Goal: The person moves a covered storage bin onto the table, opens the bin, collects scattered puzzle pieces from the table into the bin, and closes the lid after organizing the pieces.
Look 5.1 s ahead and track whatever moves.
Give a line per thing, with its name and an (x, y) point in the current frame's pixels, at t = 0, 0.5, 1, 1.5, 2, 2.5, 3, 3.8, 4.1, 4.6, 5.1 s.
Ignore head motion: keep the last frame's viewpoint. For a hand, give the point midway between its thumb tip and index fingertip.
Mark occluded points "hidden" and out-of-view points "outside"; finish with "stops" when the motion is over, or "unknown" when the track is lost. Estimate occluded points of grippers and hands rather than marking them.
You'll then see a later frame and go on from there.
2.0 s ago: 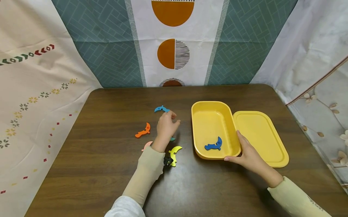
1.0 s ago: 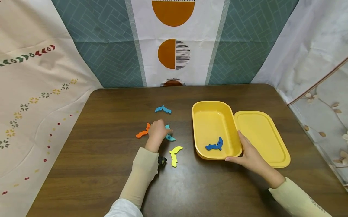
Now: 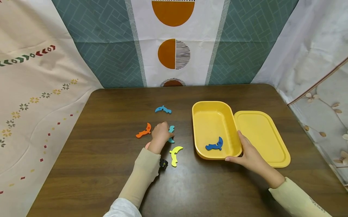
turquoise sickle-shaped puzzle piece: (171, 133) (172, 132) (175, 135) (178, 133) (180, 127) (184, 126) (186, 126) (196, 124) (199, 125) (203, 125) (207, 125)
left hand: (170, 134) (170, 134) (174, 135) (176, 133) (179, 128) (182, 126) (186, 126) (197, 124) (200, 125) (205, 126) (206, 126)

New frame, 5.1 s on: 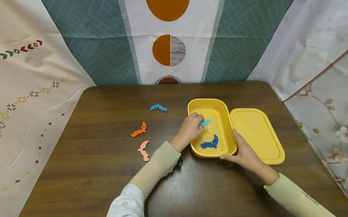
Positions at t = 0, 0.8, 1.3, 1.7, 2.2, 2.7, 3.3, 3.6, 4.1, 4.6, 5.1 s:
turquoise sickle-shaped puzzle piece: (203, 124) (205, 128) (205, 131) (205, 132) (205, 131) (205, 132) (202, 135) stops
left hand: (203, 125) (204, 130) (202, 133) (201, 132) (201, 131) (203, 130) (206, 125) (201, 121) (196, 120) (192, 122) (188, 126)

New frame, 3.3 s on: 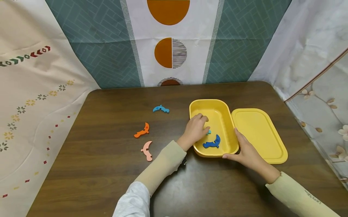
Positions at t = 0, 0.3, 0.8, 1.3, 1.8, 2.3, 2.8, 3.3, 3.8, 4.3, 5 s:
left hand: (207, 125) (203, 121) (198, 120) (193, 122) (189, 126) (185, 130) (182, 138) (181, 145) (178, 148) (177, 149) (176, 150)

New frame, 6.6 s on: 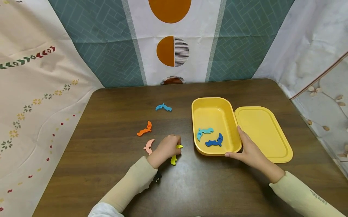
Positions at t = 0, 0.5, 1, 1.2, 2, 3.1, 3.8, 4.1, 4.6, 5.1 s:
yellow sickle-shaped puzzle piece: (175, 155) (174, 154) (175, 153) (174, 152) (178, 149) (182, 141) (187, 138) (190, 135) (195, 130) (198, 127)
left hand: (177, 150) (176, 149) (178, 146) (178, 146) (181, 143) (184, 135) (190, 131) (192, 128) (197, 123) (199, 121)

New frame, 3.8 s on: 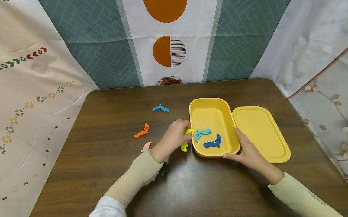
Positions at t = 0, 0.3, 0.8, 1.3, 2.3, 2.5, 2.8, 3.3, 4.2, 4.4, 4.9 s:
yellow sickle-shaped puzzle piece: (185, 140) (188, 137) (193, 131) (196, 128) (201, 121) (202, 119) (203, 119) (204, 119) (205, 116) (204, 118) (205, 120)
left hand: (188, 133) (190, 130) (194, 125) (197, 122) (202, 114) (202, 113) (205, 112) (208, 113) (204, 115) (203, 115) (204, 119)

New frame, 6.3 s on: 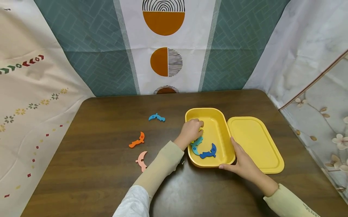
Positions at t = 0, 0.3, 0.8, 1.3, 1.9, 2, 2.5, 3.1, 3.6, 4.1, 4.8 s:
left hand: (201, 129) (203, 128) (196, 123) (184, 124) (169, 128) (167, 130) (159, 140) (151, 147) (148, 155) (145, 157) (144, 157)

